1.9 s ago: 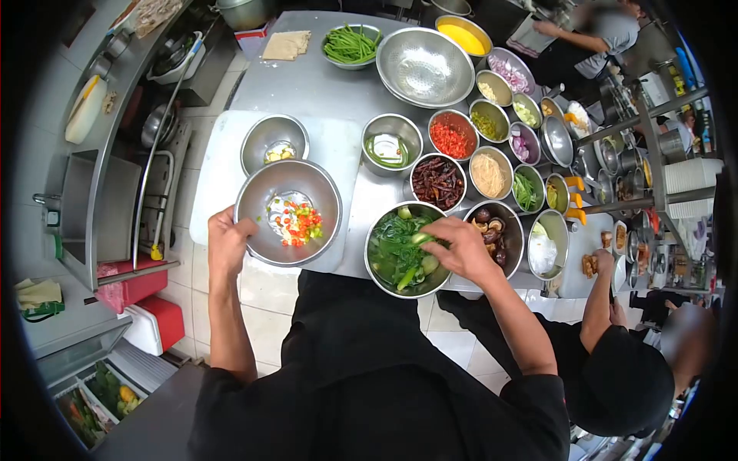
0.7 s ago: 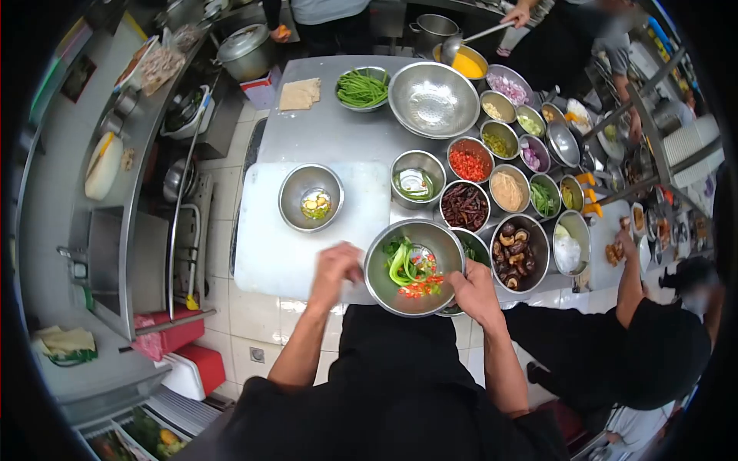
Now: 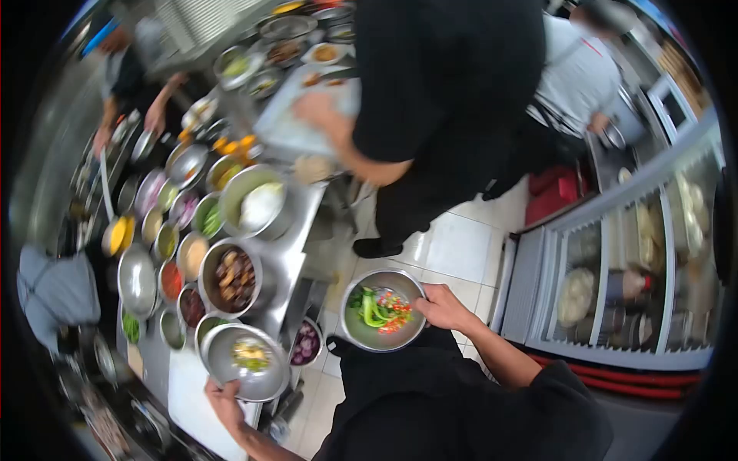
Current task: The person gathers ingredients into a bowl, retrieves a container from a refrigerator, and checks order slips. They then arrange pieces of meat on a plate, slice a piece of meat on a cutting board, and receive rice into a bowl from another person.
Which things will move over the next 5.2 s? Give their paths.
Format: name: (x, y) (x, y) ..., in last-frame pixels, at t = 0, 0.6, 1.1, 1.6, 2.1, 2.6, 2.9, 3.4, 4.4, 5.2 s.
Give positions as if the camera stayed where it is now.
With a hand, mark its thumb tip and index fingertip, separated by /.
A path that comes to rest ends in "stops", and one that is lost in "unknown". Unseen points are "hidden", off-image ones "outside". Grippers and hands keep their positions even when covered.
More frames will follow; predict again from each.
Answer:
steel bowl with chopped chilies and greens: (384, 310) (553, 211) (561, 184) (536, 93) (492, 56) (456, 32) (438, 43) (414, 66) (416, 69) (438, 1)
steel bowl with garlic and green pepper: (244, 362) (540, 190) (524, 97) (458, 50) (417, 31) (397, 20) (395, 14) stops
bunch of bok choy: (368, 307) (368, 307) (368, 307) (368, 307) (368, 307) (368, 307) (368, 307) (368, 307) hidden outside
left hand: (236, 382)/(233, 368) (529, 203)/(526, 202) (528, 112)/(525, 113) (466, 58)/(461, 59) (422, 37)/(412, 38) (399, 23)/(396, 27) (426, 35)/(423, 43) (414, 66)/(412, 68) (413, 69)/(410, 73) outside/(434, 2)
right hand: (419, 298)/(414, 300) (566, 224)/(560, 226) (577, 194)/(572, 193) (551, 101)/(546, 103) (505, 59)/(501, 61) (467, 33)/(466, 35) (448, 40)/(447, 44) (386, 53)/(383, 52) (410, 53)/(403, 52) outside

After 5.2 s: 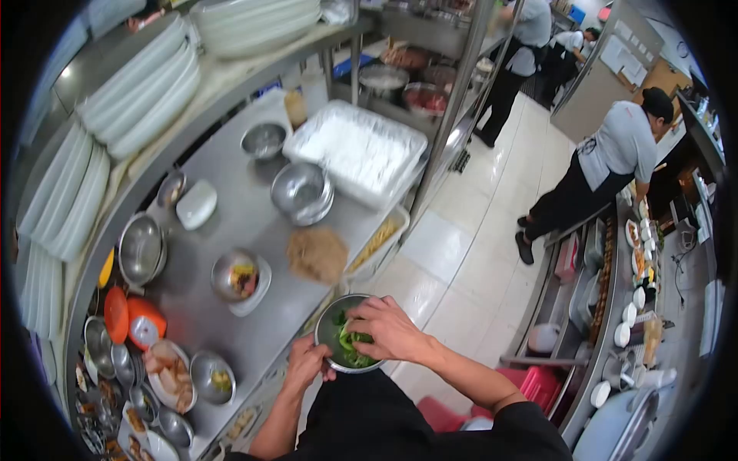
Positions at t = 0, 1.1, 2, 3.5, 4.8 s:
steel bowl with chopped chilies and greens: (351, 334) (495, 61) (482, 56) (270, 422) (159, 448)
bunch of bok choy: (351, 338) (494, 50) (494, 50) (494, 50) hidden
handful of chopped green vegetables: (359, 352) (157, 449) stops
spoonful of orange minced topping: hidden (454, 23) (448, 25) (162, 450) (162, 450)
left hand: (328, 347)/(334, 342) (449, 20)/(439, 19) (451, 6)/(447, 7) (283, 446)/(281, 444) outside
right hand: (366, 339)/(361, 326) (518, 53)/(512, 49) (504, 43)/(498, 43) (374, 310)/(375, 302) (159, 394)/(159, 390)

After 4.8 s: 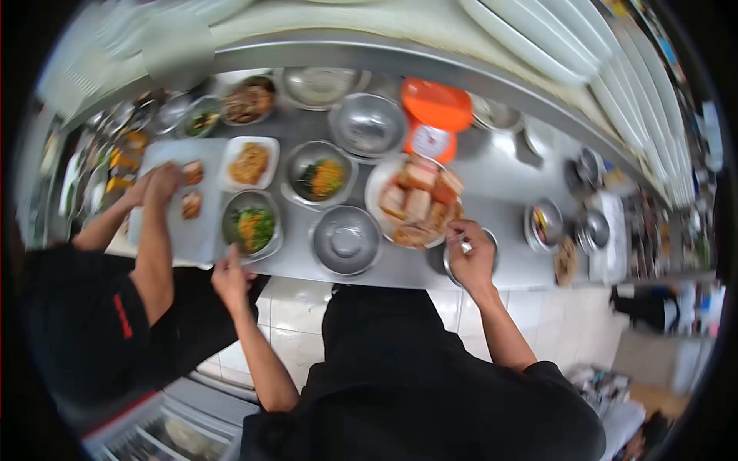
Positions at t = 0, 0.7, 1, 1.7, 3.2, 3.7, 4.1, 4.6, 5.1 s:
steel bowl with chopped chilies and greens: (251, 224) (348, 240) stops
steel bowl with garlic and green pepper: (470, 256) (480, 258) (497, 247) (502, 269) (479, 243) (490, 246) (491, 248) (500, 249) hidden
white square dish: hidden hidden hidden outside (480, 249) (480, 249) (480, 249) hidden hidden
glass refrigerator door: (173, 438) (173, 438) (173, 438) (173, 438) (173, 438) (173, 438) (173, 438) (173, 438) outside
left hand: (235, 244)/(241, 260) (330, 267)/(321, 285) (322, 230)/(313, 236) outside (390, 318)/(394, 313) (367, 316)/(371, 311) (393, 309)/(391, 309) (274, 389)/(274, 395) unknown
right hand: (452, 229)/(454, 225) (501, 271)/(501, 271) (520, 258)/(519, 259) (523, 284)/(519, 279) (497, 250)/(495, 241) (501, 258)/(497, 254) (500, 264)/(497, 260) (485, 246)/(482, 234) (255, 291)/(257, 272)

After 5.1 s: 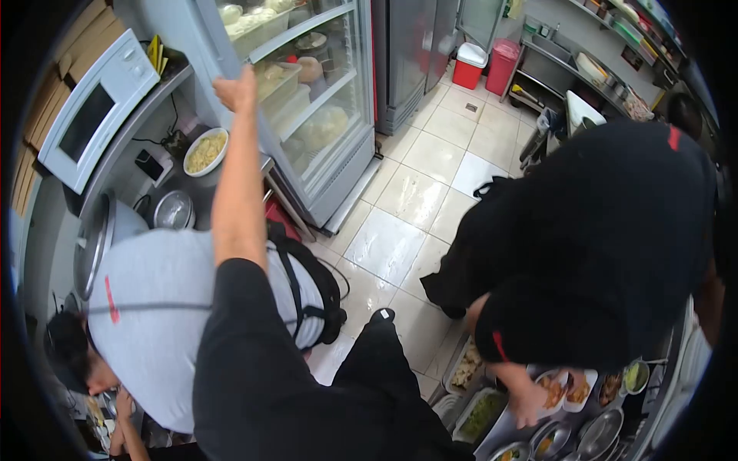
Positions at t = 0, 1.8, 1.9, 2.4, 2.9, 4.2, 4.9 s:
glass refrigerator door: (306, 86) outside (445, 27) (445, 58) (439, 59) (407, 36) (407, 36)
left hand: (249, 61)/(219, 74) (446, 93)/(449, 82) (416, 115)/(417, 108) (364, 158)/(357, 166) (362, 123)/(361, 129) (306, 108)/(306, 109) (313, 103)/(313, 104)
right hand: (529, 407)/(532, 402) (471, 112)/(489, 121) (489, 121)/(505, 129) (518, 111)/(521, 111) (518, 94)/(519, 92) (334, 98)/(336, 97) (383, 107)/(388, 106)

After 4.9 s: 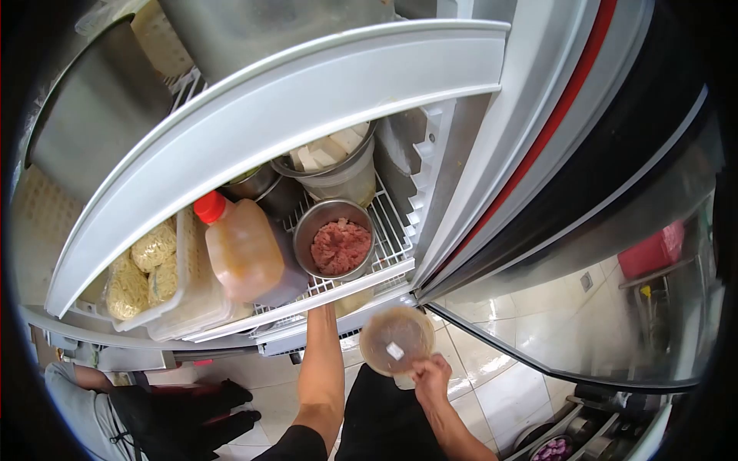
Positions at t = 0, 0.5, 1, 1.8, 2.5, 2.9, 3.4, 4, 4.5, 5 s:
glass refrigerator door: (577, 300) (577, 300) (577, 300) (577, 300) (478, 380) hidden hidden hidden hidden hidden
round lidded plastic container: (395, 341) (437, 392) (448, 428) outside outside outside outside hidden hidden hidden
left hand: (316, 242)/(326, 234) (337, 232)/(346, 224) (426, 419)/(426, 387) outside/(299, 460) outside outside outside outside outside/(315, 458) outside
right hand: (418, 358)/(429, 361) (457, 405)/(467, 404) (481, 426)/(491, 418) (481, 440)/(474, 437) (362, 450)/(366, 447) (238, 426)/(246, 425) outside outside unknown

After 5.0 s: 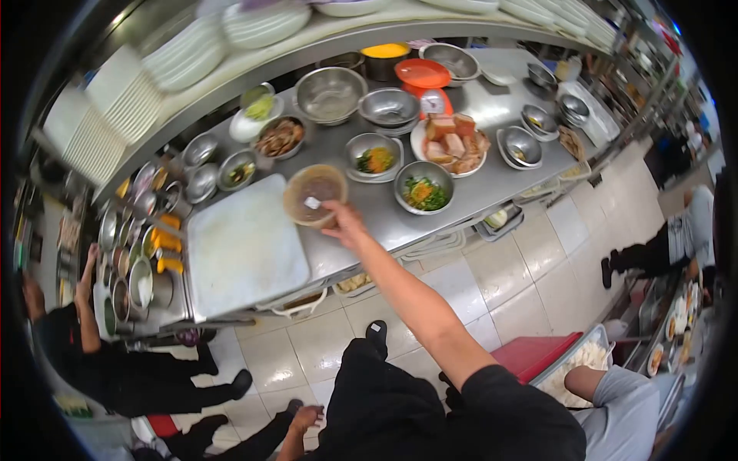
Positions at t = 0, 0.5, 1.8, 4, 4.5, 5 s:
steel bowl with chopped chilies and greens: (423, 188) (423, 188) (423, 196) (292, 295) (297, 242) (337, 213)
steel bowl with garlic and green pepper: (521, 146) (521, 146) (293, 161) stops
white square dish: (514, 157) (514, 157) (300, 188) (303, 173) stops
left hand: (322, 409)/(325, 409) (358, 300)/(358, 304) (408, 209)/(408, 211) (295, 329)/(293, 324) (288, 277)/(287, 273) (321, 238)/(323, 251)
right hand: (325, 201)/(330, 201) (493, 159)/(513, 149) (311, 147)/(317, 147) outside (360, 228)/(353, 225) (436, 201)/(435, 196)

